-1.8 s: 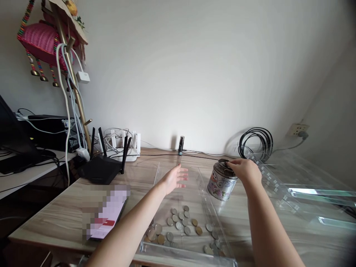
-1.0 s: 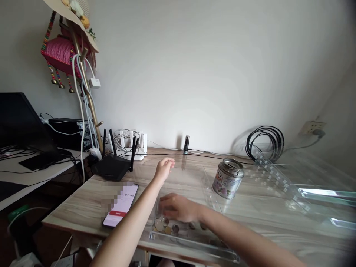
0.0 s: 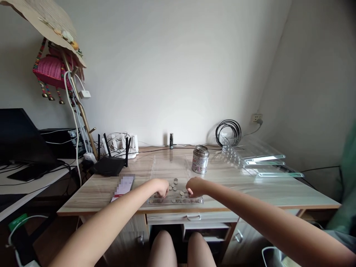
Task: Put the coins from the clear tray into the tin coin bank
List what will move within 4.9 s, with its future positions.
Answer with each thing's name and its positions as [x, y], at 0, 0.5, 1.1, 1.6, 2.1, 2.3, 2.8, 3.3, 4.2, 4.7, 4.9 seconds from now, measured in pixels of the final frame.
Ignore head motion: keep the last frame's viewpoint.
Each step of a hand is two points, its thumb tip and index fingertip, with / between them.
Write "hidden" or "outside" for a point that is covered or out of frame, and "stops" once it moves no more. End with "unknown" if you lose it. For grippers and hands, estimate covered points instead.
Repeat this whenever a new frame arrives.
handful of coins: hidden hidden hidden hidden hidden [174, 182] [169, 182] [160, 180] [167, 182] stops
left hand: [160, 197]/[164, 199] [172, 197]/[176, 191] [177, 204]/[180, 198] [177, 204]/[178, 201] [175, 196]/[177, 194] [173, 180]/[175, 178] [166, 176]/[169, 175] [160, 173]/[160, 174] [168, 176]/[169, 177] stops
right hand: [192, 197]/[192, 195] [188, 197]/[183, 198] [190, 198]/[185, 198] [194, 200]/[190, 200] [191, 200]/[185, 197] [191, 200]/[187, 199] [172, 176]/[172, 175] [199, 200]/[195, 196] [182, 186]/[183, 183] [200, 197]/[196, 196] [200, 198]/[196, 197]

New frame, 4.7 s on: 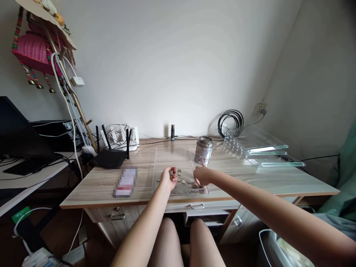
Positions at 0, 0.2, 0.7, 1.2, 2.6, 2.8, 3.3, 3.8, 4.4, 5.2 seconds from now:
handful of coins: [172, 174] [172, 175] [175, 175] [173, 159] [172, 155] [172, 155] [168, 156] [170, 158] [169, 156] [172, 156]
silver coin: hidden hidden hidden hidden hidden [174, 150] [207, 137] hidden hidden hidden
left hand: [172, 168]/[174, 168] [173, 168]/[174, 168] [176, 169]/[177, 168] [175, 157]/[176, 153] [174, 147]/[177, 149] [175, 146]/[178, 148] [169, 154]/[170, 151] [175, 149]/[175, 152] [172, 155]/[174, 152] [176, 149]/[179, 152]
right hand: [205, 187]/[200, 186] [205, 189]/[201, 188] [175, 170]/[175, 171] [209, 137]/[207, 138] [188, 142]/[186, 142] [173, 151]/[172, 156] [208, 137]/[208, 137] [175, 151]/[174, 154] [206, 137]/[206, 138] [194, 136]/[193, 135]

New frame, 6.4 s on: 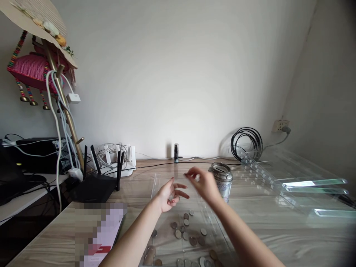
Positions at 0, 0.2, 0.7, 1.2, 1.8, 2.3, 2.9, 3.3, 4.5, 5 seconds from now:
silver coin: [185, 175] [218, 163] hidden hidden hidden hidden hidden hidden hidden hidden
left hand: [176, 177]/[186, 187] [174, 180]/[180, 184] [162, 172]/[175, 175] [167, 171]/[180, 175] [186, 197]/[188, 197] [186, 264]/outside [191, 262]/outside [191, 265]/outside [200, 265]/outside outside
right hand: [190, 175]/[189, 175] [219, 162]/[220, 162] [182, 186]/[179, 181] [217, 161]/[216, 161] [212, 166]/[207, 163] [195, 258]/[187, 254] outside/[208, 260] outside/[212, 263] [205, 254]/[205, 249] unknown

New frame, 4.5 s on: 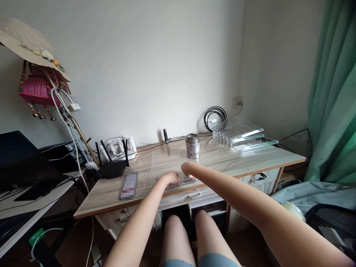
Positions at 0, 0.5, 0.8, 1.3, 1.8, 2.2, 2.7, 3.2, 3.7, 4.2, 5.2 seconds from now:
handful of coins: hidden hidden hidden hidden [170, 173] [163, 175] [162, 175] [161, 176] [160, 177] [161, 172] [155, 174]
left hand: [181, 180]/[181, 186] [189, 186]/[182, 190] [182, 187]/[180, 187] [175, 190]/[177, 186] [168, 168]/[172, 168] [164, 167]/[167, 169] [173, 182]/[172, 182] [173, 180]/[171, 179] [161, 170]/[161, 169] [159, 168]/[160, 166] [155, 170]/[154, 170]

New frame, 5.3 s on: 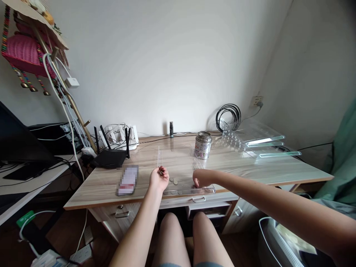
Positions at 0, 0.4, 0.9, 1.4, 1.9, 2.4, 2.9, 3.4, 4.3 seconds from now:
handful of coins: [161, 173] [161, 172] [166, 176] [167, 173] [171, 164] [176, 154] [177, 153] [175, 152] [173, 154]
silver coin: hidden hidden hidden hidden hidden [193, 131] [202, 132] hidden hidden
left hand: [162, 168]/[161, 168] [162, 168]/[162, 167] [168, 164]/[166, 172] [169, 165]/[167, 170] [172, 160]/[173, 159] [180, 149]/[178, 152] [179, 146]/[179, 152] [177, 145]/[177, 150] [174, 150]/[176, 148]
right hand: [202, 188]/[199, 189] [204, 186]/[201, 188] [196, 186]/[188, 185] [209, 186]/[205, 190] [198, 179]/[196, 179] [193, 133]/[192, 133] [203, 131]/[202, 131] [176, 146]/[174, 147] [186, 138]/[184, 139]

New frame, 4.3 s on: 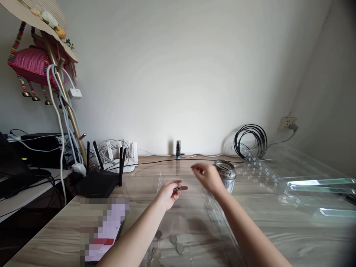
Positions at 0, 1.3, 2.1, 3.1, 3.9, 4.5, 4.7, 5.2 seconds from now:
silver coin: hidden hidden hidden hidden hidden [179, 186] [186, 176] [224, 163]
left hand: [179, 184]/[181, 181] [183, 184]/[185, 179] [180, 181]/[182, 175] [180, 187]/[184, 183] [181, 192]/[185, 187] [182, 184]/[184, 183] [180, 184]/[183, 184] [179, 194]/[182, 187]
right hand: [196, 169]/[194, 169] [182, 180]/[181, 184] [192, 170]/[189, 172] [215, 160]/[214, 159] [225, 163]/[224, 163] [180, 188]/[178, 188] [189, 175]/[188, 176] [225, 163]/[224, 164]

